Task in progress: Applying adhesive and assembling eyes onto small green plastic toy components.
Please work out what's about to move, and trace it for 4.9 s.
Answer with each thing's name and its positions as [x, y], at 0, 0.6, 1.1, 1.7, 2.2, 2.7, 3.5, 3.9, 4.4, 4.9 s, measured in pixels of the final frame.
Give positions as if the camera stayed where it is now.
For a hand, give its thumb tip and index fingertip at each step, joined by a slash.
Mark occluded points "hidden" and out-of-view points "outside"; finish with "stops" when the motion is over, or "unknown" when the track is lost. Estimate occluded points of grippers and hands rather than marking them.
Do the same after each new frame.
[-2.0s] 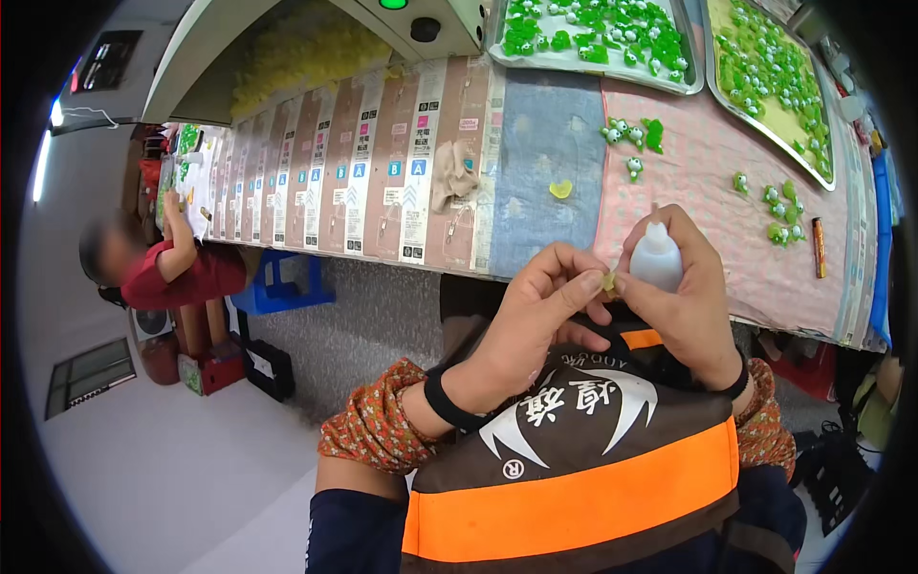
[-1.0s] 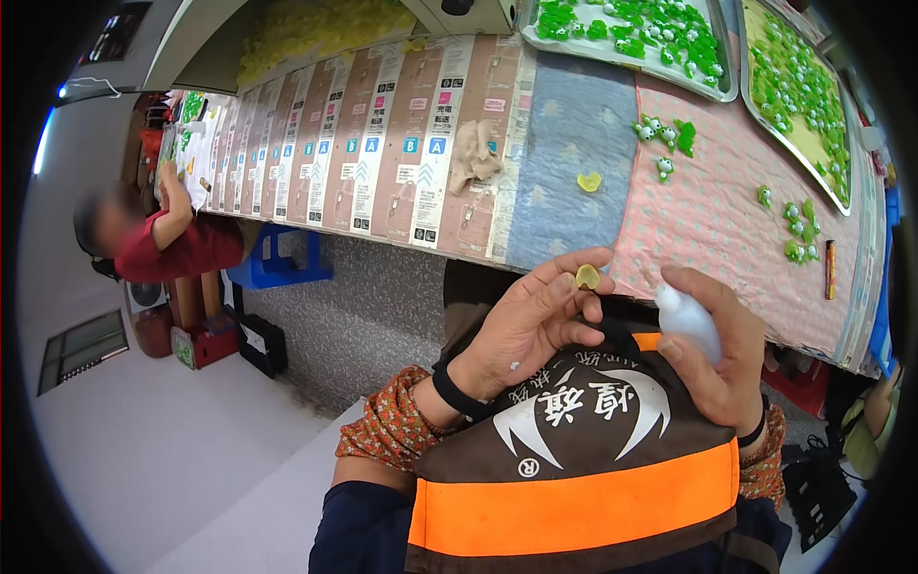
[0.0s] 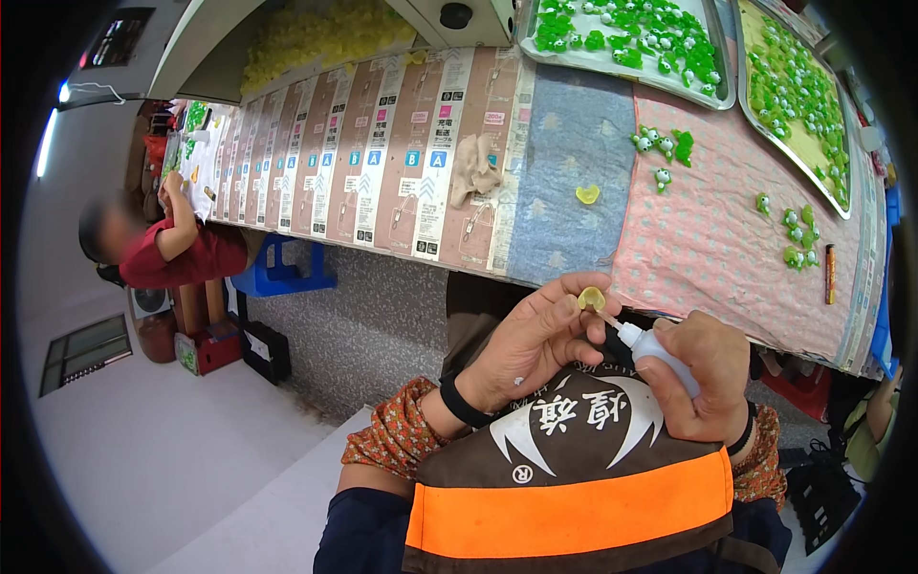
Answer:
white squeeze glue bottle: [661, 359] [660, 356] [665, 355] [668, 350] [656, 354] [647, 354] [644, 348] [646, 346] [664, 337] [760, 207]
small translucent yellow plastic cap: [591, 300] [590, 300] [581, 291] [582, 289] [572, 281] [570, 283] [574, 286] [569, 284] [567, 282] [581, 291]
left hand: [565, 294]/[599, 275] [568, 297]/[601, 283] [568, 301]/[582, 275] [566, 298]/[582, 275] [550, 290]/[573, 261] [552, 290]/[572, 262] [557, 294]/[570, 270] [553, 292]/[567, 271] [558, 293]/[562, 270] [569, 303]/[576, 276]
right hand: [640, 366]/[657, 335] [638, 362]/[658, 333] [641, 359]/[662, 334] [645, 352]/[667, 328] [634, 358]/[657, 330] [621, 358]/[642, 328] [620, 353]/[641, 326] [623, 350]/[643, 321] [641, 342]/[667, 306] [748, 211]/[757, 188]

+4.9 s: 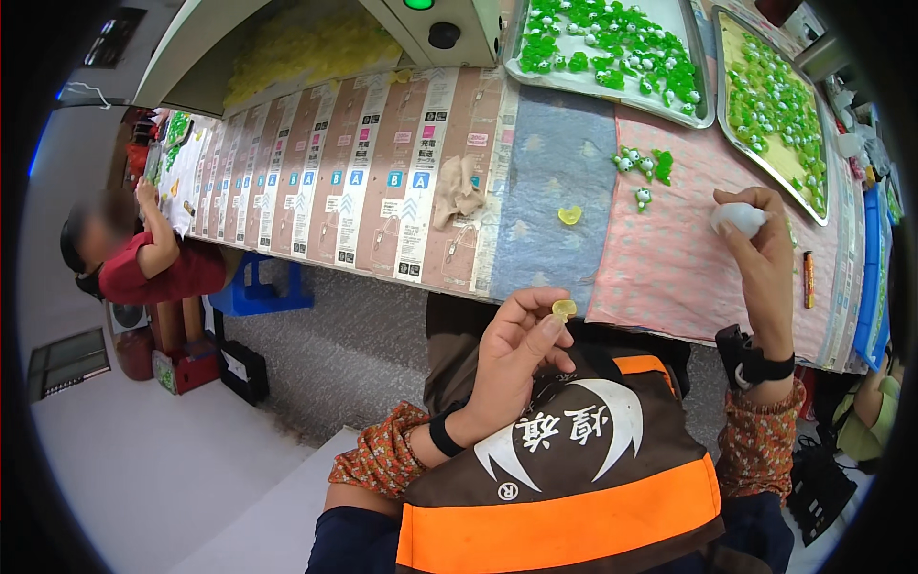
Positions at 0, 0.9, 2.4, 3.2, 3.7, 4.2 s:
small translucent yellow plastic cap: [564, 309] [561, 311] [566, 324] stops
small green and white panda figure: [643, 198] [641, 196] [562, 328] stops
left hand: [552, 321]/[558, 295] [543, 322]/[558, 295] [561, 339]/[562, 308] [555, 335]/[565, 314] [557, 335]/[566, 321] [555, 337]/[565, 322]
right hand: [725, 224]/[734, 202] [645, 201]/[648, 185] [589, 339]/[586, 332] [586, 339]/[586, 334] [585, 342]/[583, 337] [581, 343]/[578, 340]

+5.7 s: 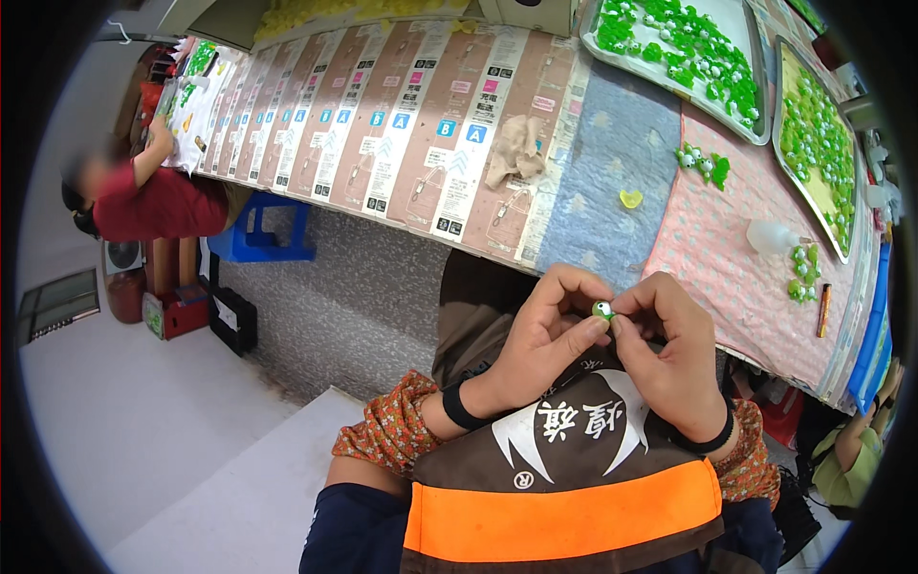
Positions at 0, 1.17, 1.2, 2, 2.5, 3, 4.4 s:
small green and white panda figure: [604, 311] [604, 319] [604, 319] [603, 333] stops
left hand: [601, 319]/[602, 290] [583, 308]/[588, 304] [583, 308]/[588, 304] [584, 325]/[583, 319] [585, 329]/[582, 326] stops
right hand: [624, 324]/[628, 314] [614, 336]/[621, 326] [614, 336]/[620, 327] [614, 345]/[621, 336] stops

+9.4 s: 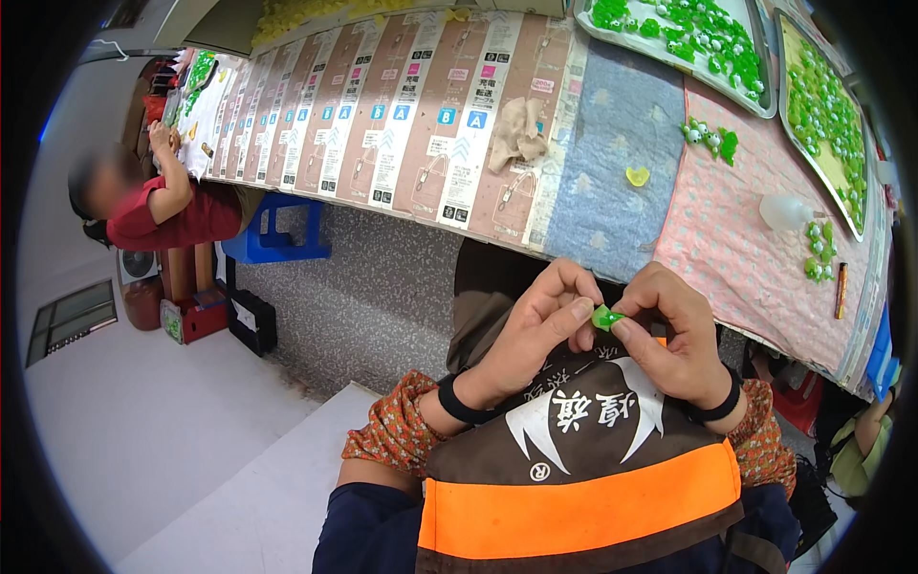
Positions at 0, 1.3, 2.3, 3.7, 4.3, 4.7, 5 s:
small green and white panda figure: [607, 319] [609, 313] [599, 321] [828, 297] stops
left hand: [586, 305]/[590, 298] [581, 296]/[594, 288] [588, 322]/[588, 298] [604, 305]/[613, 285] [583, 238]/[586, 221] [580, 242]/[589, 237] [580, 244]/[592, 242]
right hand: [620, 327]/[625, 318] [625, 321]/[628, 316] [621, 331]/[629, 329] [837, 318]/[842, 316] [859, 208]/[867, 190] [824, 158]/[825, 127] [830, 166]/[833, 146]

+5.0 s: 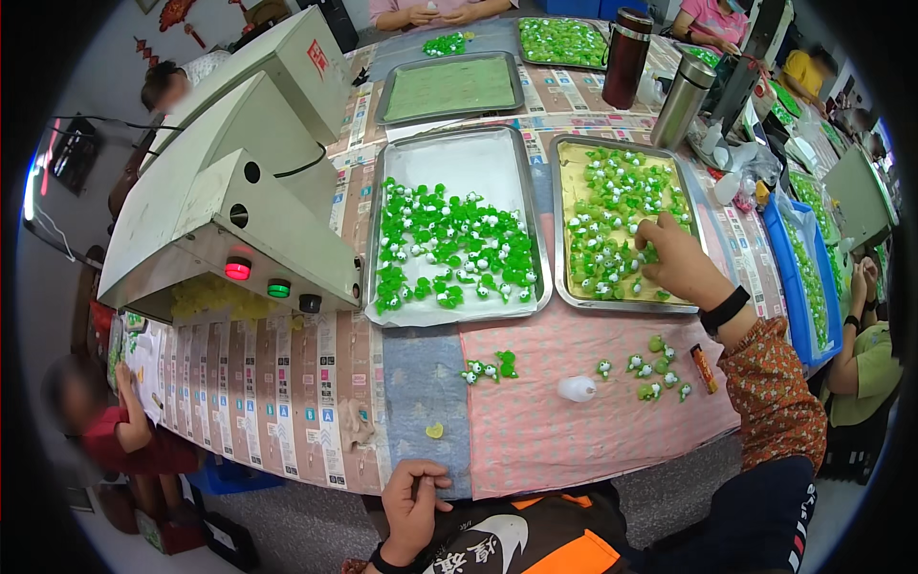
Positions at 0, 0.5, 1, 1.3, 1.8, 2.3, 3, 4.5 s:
white squeeze glue bottle: [577, 389] [577, 389] [577, 389] [577, 389] [586, 387] [538, 452] [491, 482] [475, 558]
small translucent yellow plastic cap: [435, 429] [435, 429] [435, 429] [435, 429] [435, 429] [448, 448] [468, 475] hidden
left hand: [429, 475]/[438, 470] [428, 473]/[438, 470] [436, 474]/[436, 464] [423, 485]/[419, 466] [320, 454]/[315, 433] [441, 424]/[445, 411] [455, 485]/[462, 471] [462, 563]/[468, 552]
right hand: [651, 265]/[646, 245] [676, 256]/[674, 249] [625, 398]/[629, 362] [579, 415]/[587, 367] [587, 396]/[589, 373] [529, 459]/[535, 436] [467, 493]/[483, 463] [485, 550]/[475, 538]

